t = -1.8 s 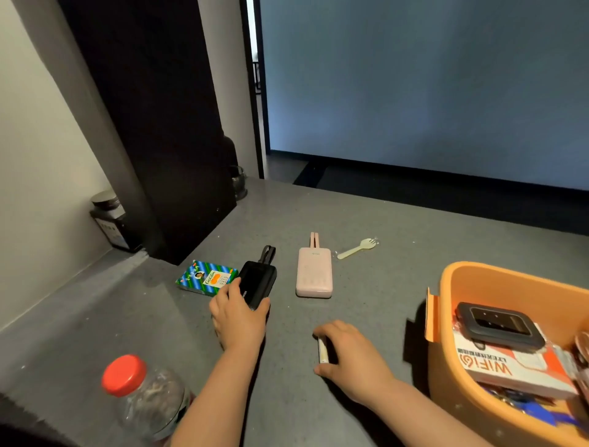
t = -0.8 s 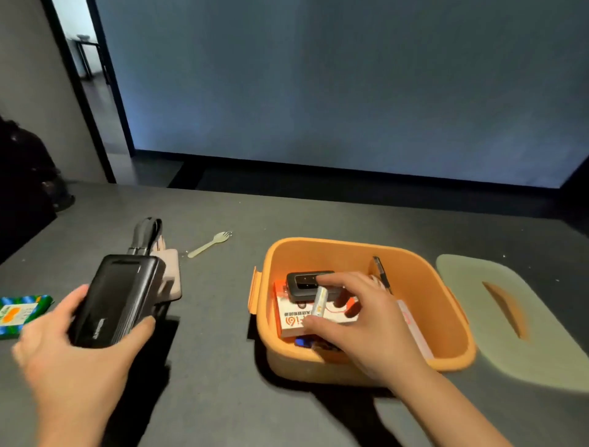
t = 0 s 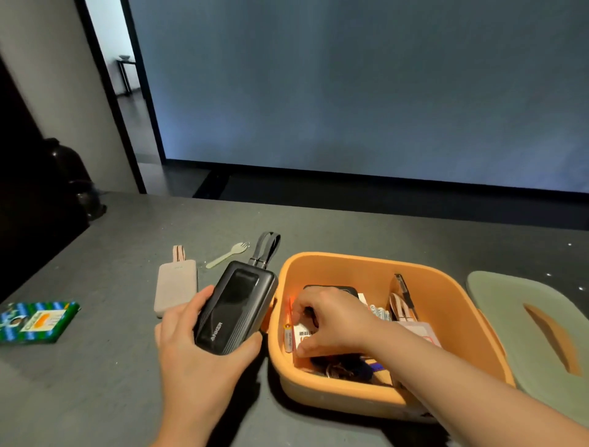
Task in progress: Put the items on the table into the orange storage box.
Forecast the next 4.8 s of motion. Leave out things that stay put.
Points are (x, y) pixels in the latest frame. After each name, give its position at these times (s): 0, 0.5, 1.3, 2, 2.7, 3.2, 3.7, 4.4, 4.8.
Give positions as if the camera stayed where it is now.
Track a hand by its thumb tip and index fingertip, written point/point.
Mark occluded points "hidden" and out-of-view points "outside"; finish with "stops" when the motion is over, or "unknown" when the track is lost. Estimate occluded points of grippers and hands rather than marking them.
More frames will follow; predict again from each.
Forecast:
black power bank with strap: (236, 308) (285, 296) (414, 299) (439, 346) (415, 335) (431, 349) stops
pink power bank with strap: (176, 287) (176, 287) (176, 287) (176, 287) (176, 287) (176, 287) (181, 278) (175, 299) (271, 261)
wrapped pale plastic fork: (227, 254) (227, 254) (227, 254) (227, 254) (227, 254) (227, 254) (220, 258) (230, 211) (395, 264)
left hand: (263, 344)/(216, 282) (303, 342)/(261, 272) (408, 325)/(392, 296) (325, 304)/(329, 293) (312, 308)/(322, 296) (180, 309)/(177, 291) (200, 282)/(165, 262) (193, 303)/(166, 277) (302, 285)/(260, 223)
right hand: (294, 354)/(300, 326) (309, 310)/(314, 312) (415, 277)/(408, 278) (393, 335)/(424, 301) (373, 309)/(400, 278) (238, 278)/(239, 259) (225, 260)/(219, 249) (234, 211)/(238, 218) (395, 259)/(398, 261)

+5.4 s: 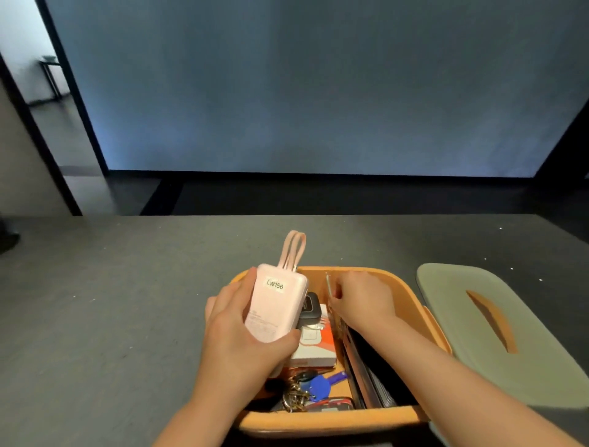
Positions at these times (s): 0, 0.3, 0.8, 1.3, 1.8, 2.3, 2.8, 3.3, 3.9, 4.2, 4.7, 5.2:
pink power bank with strap: (275, 306) (278, 309) (302, 319) (317, 328) (315, 390) stops
green and blue striped lozenge box: outside outside outside outside outside outside outside outside outside outside (193, 305) (327, 321)
small bottle with red cap: outside outside outside outside outside outside outside outside outside outside (25, 418) (233, 286)
left hand: (302, 335)/(265, 264) (303, 339)/(273, 267) (303, 331)/(293, 313) (245, 306)/(246, 297) (222, 308)/(234, 295) (201, 332)/(214, 316) outside outside outside outside outside/(21, 425) (276, 322)/(228, 292)
right hand: (333, 288)/(337, 298) (322, 261)/(313, 276) (314, 278)/(305, 279) (294, 333)/(310, 277) (290, 371)/(278, 365) (265, 353)/(258, 340) outside outside outside outside (165, 364)/(194, 291) (317, 356)/(325, 301)

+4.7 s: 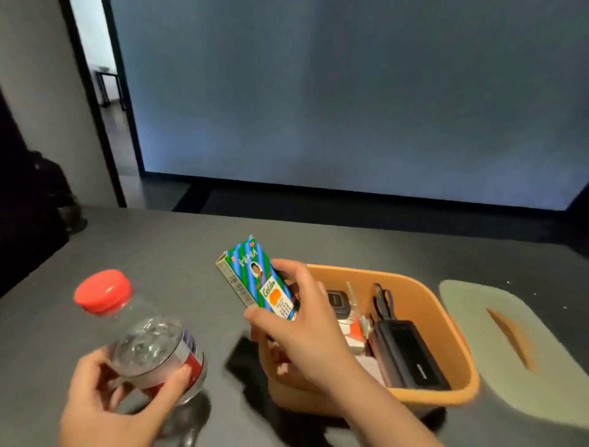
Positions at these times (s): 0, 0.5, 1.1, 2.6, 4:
green and blue striped lozenge box: (259, 281) (361, 314) (391, 288) (327, 310) (343, 305)
small bottle with red cap: (147, 343) (288, 271) (339, 337) (340, 347) (340, 338)
left hand: (203, 383)/(148, 345) (326, 302)/(288, 274) (331, 362)/(328, 322) (322, 338)/(324, 335) (423, 337)/(422, 319)
right hand: (248, 317)/(265, 267) (355, 338)/(361, 295) (380, 299)/(394, 277) (353, 299)/(344, 296) (514, 344)/(518, 349)

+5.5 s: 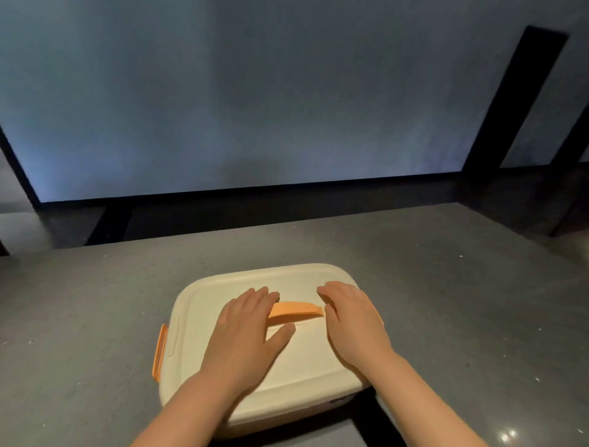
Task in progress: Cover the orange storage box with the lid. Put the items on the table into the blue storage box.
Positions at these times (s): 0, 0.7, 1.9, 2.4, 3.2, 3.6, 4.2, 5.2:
left hand: (292, 320)/(282, 287) (291, 322)/(281, 293) (197, 345)/(173, 330) (196, 344)/(178, 315) (196, 347)/(187, 311) (268, 344)/(253, 297) (263, 347)/(251, 309) unknown
right hand: (328, 299)/(315, 285) (345, 307)/(357, 292) (240, 331)/(238, 307) (241, 329)/(239, 309) (259, 314)/(255, 303) (326, 314)/(326, 290) (328, 309)/(331, 289) unknown

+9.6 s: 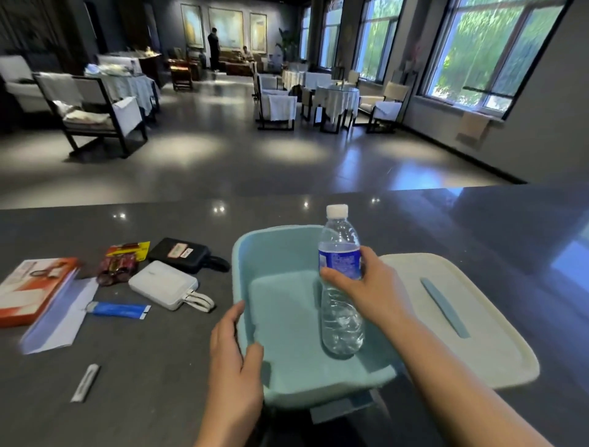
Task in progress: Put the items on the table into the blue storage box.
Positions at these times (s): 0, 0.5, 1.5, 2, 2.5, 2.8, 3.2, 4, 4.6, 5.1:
water bottle with blue label and white cap: (341, 281) (315, 301) (301, 291) stops
blue storage box: (311, 313) (297, 311) (302, 302) (318, 291) (315, 286) stops
white AA battery: (86, 382) (86, 382) (86, 382) (86, 382) (86, 382) (83, 383) (94, 358) (46, 303) outside outside
white power bank with cable loop: (163, 284) (163, 284) (163, 284) (163, 284) (163, 284) (163, 284) (152, 280) (81, 353) (22, 387) (26, 431)
left hand: (255, 342)/(249, 300) (238, 303)/(229, 262) (261, 315)/(253, 315) (304, 331)/(303, 322) (154, 366)/(159, 336) (96, 389)/(84, 370) (98, 350)/(95, 352) (52, 299)/(45, 291) outside outside
right hand: (322, 270)/(342, 256) (293, 290)/(312, 283) (327, 317)/(336, 313) (320, 334)/(334, 344) (261, 333)/(252, 315) (133, 366)/(112, 347) (145, 288)/(159, 260) (156, 284)/(150, 257) (31, 391)/(39, 359) outside/(37, 401)

